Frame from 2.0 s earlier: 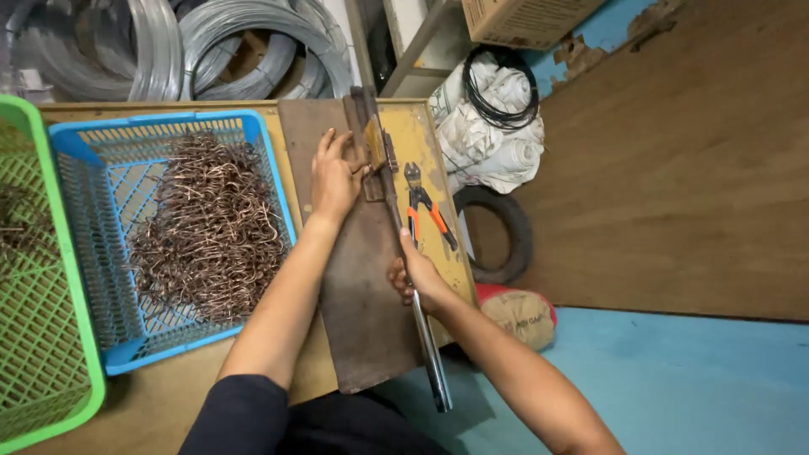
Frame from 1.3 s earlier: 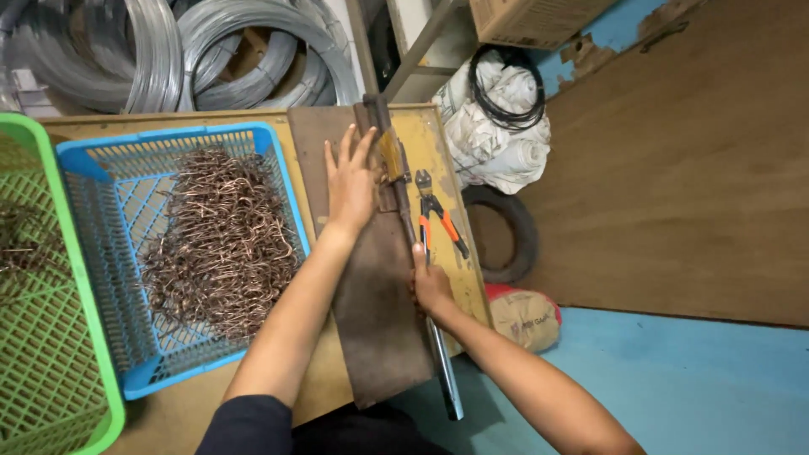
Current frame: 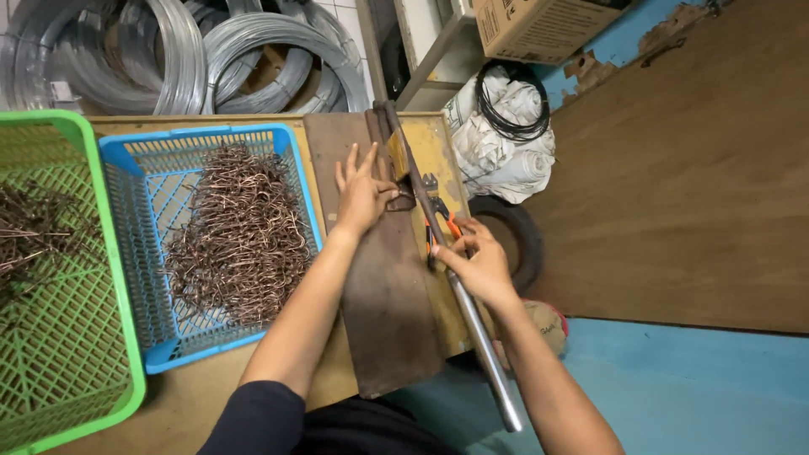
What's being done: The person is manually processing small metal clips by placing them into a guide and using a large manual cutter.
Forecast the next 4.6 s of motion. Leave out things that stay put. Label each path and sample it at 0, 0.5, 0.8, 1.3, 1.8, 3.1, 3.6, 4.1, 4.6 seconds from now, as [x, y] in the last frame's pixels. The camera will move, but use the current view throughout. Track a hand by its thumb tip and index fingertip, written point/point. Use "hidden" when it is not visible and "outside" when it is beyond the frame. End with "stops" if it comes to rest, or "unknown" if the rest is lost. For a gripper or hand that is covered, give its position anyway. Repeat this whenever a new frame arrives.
long metal cutter lever: [442, 250] [431, 257] [420, 262] [413, 248] stops
small copper wire clips: [401, 193] [387, 215] [371, 228] [295, 323] [260, 306] hidden hidden hidden hidden
small copper wire clips: hidden hidden hidden hidden hidden [16, 358] [11, 347] [5, 334] [212, 249]
left hand: [398, 196]/[399, 190] [378, 221]/[376, 217] [360, 233]/[360, 229] [283, 332]/[283, 326] [244, 311]/[243, 302] [2, 374]/[9, 366] outside outside/[10, 333] [184, 268]/[191, 259]
right hand: [434, 250]/[446, 257] [426, 263]/[438, 267] [413, 270]/[428, 272] [312, 330]/[308, 315] [275, 309]/[269, 304] [37, 346]/[53, 333] [8, 360]/[22, 350] outside/[16, 315] [242, 229]/[241, 239]

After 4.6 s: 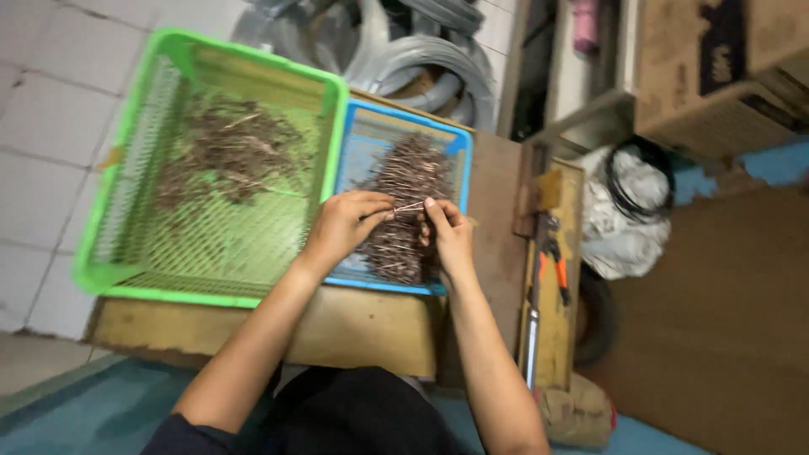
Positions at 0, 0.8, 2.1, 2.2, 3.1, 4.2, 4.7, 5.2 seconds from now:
long metal cutter lever: [536, 276] [538, 282] [546, 294] [548, 293] [537, 285] [536, 291] [589, 281] [531, 292]
small copper wire clips: [407, 209] [514, 218] [536, 212] [536, 212] [542, 212] [543, 215] [541, 225] [504, 263]
left hand: [389, 215]/[396, 209] [502, 218]/[499, 213] [532, 213]/[531, 209] [533, 213]/[531, 209] [539, 206]/[537, 197] [543, 208]/[540, 199] [537, 227]/[536, 221] [492, 261]/[493, 257]
right hand: [429, 202]/[423, 210] [541, 272]/[552, 270] [549, 303]/[549, 316] [546, 295]/[541, 308] [541, 275]/[517, 308] [530, 299]/[543, 310] [586, 282]/[594, 290] [525, 297]/[536, 305]

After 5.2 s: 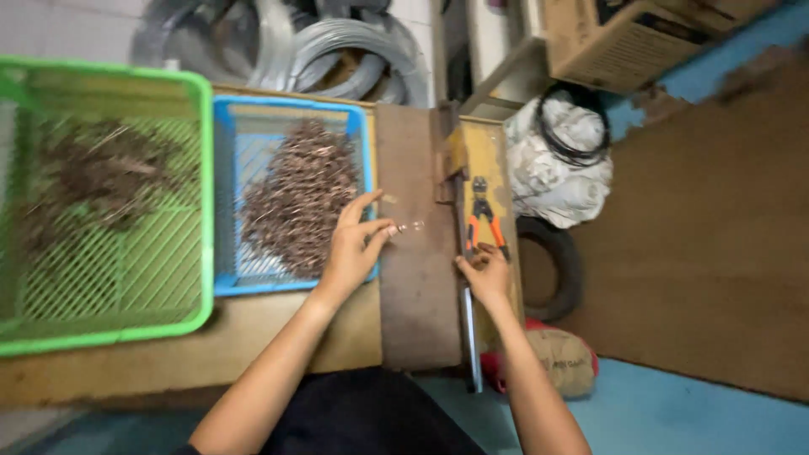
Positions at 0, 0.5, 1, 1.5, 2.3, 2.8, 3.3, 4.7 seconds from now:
long metal cutter lever: [464, 253] [463, 244] [463, 244] [463, 244] [463, 244] [463, 244] [463, 244] [488, 242]
small copper wire clips: [407, 227] [323, 252] [323, 245] hidden hidden hidden hidden hidden
small copper wire clips: hidden hidden hidden hidden [82, 224] [155, 211] [298, 209] [443, 175]
left hand: [394, 229]/[395, 224] [313, 254]/[311, 249] [307, 247]/[300, 239] [132, 255]/[132, 248] [52, 226]/[53, 218] [137, 217]/[137, 205] [280, 214]/[286, 207] [439, 178]/[437, 173]
right hand: [458, 259]/[471, 266] [337, 262]/[332, 243] [341, 247]/[345, 242] [187, 235]/[185, 230] [111, 234]/[117, 230] [175, 208]/[177, 199] [315, 205]/[313, 203] [488, 253]/[489, 266]

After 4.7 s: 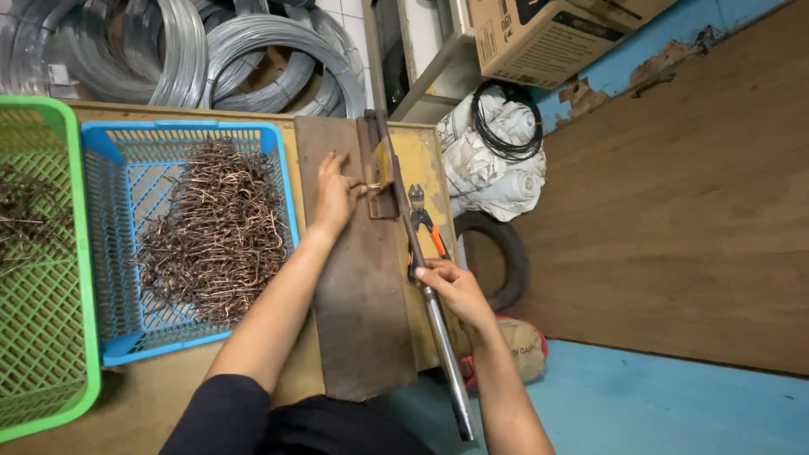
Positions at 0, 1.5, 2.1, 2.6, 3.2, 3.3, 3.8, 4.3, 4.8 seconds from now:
long metal cutter lever: [418, 259] [408, 264] [401, 258] [402, 259] [426, 256] [428, 254] [404, 274] [399, 262] [399, 262]
small copper wire clips: [370, 187] [382, 183] [387, 184] [381, 181] [385, 201] [390, 207] [344, 256] [257, 329] [229, 235]
left hand: [366, 190]/[364, 185] [372, 184]/[377, 181] [382, 186]/[383, 183] [380, 182]/[381, 181] [381, 204]/[381, 199] [386, 209]/[385, 203] [330, 261]/[332, 253] [238, 331]/[239, 323] [217, 238]/[213, 229]
right hand: [418, 272]/[421, 285] [408, 242]/[384, 294] [398, 249]/[389, 288] [395, 247]/[390, 280] [422, 265]/[434, 272] [425, 260]/[435, 265] [401, 283]/[414, 288] [271, 332]/[263, 303] [241, 241]/[237, 229]

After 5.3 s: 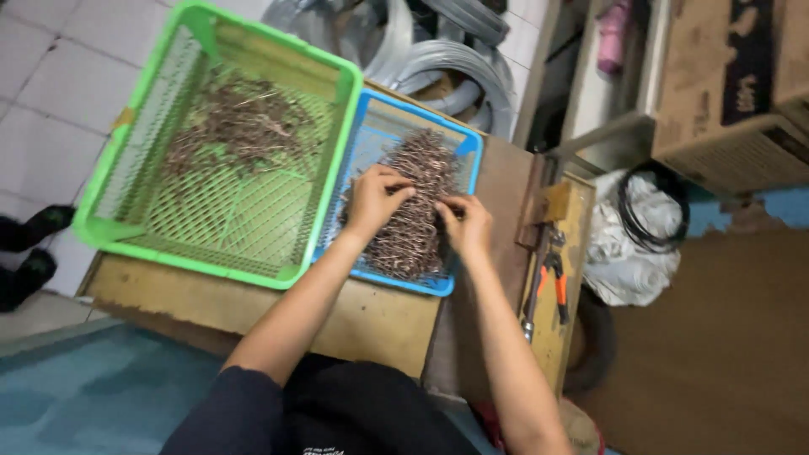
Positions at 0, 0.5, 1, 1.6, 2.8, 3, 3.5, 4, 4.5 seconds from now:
long metal cutter lever: [535, 288] [535, 288] [535, 288] [535, 288] [537, 291] [530, 299] [538, 296] [572, 298] [561, 297]
small copper wire clips: hidden hidden hidden [275, 176] [482, 216] [514, 224] [527, 217] [526, 213] [541, 224]
left hand: [412, 192]/[410, 183] [264, 196]/[262, 186] [248, 191]/[244, 180] [262, 181]/[268, 168] [463, 215]/[464, 210] [498, 223]/[498, 220] [516, 216]/[516, 213] [517, 212]/[516, 209] [536, 227]/[537, 223]
right hand: [436, 204]/[442, 199] [306, 189]/[303, 182] [268, 175]/[268, 181] [277, 175]/[279, 171] [534, 263]/[552, 259] [530, 305]/[531, 312] [541, 306]/[537, 315] [573, 311]/[573, 323] [560, 313]/[560, 322]

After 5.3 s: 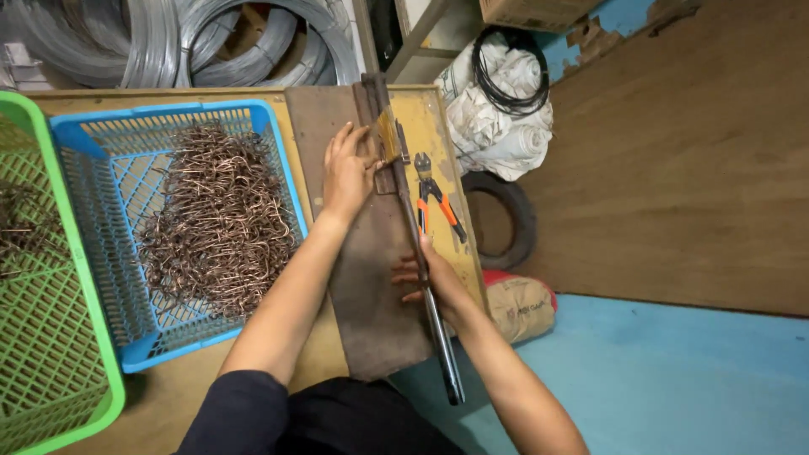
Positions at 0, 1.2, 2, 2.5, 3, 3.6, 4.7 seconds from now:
small copper wire clips: [388, 162] [392, 159] [386, 163] [365, 237] [275, 343] [239, 267] hidden
left hand: [384, 166]/[382, 162] [376, 167]/[383, 157] [382, 171]/[382, 167] [353, 242]/[352, 235] [263, 352]/[271, 341] [226, 266]/[218, 261] [4, 330]/outside
right hand: [426, 236]/[401, 258] [412, 227]/[406, 265] [411, 261]/[432, 265] [422, 255]/[439, 255] [326, 329]/[336, 291] [245, 280]/[244, 262] [3, 332]/[4, 320]

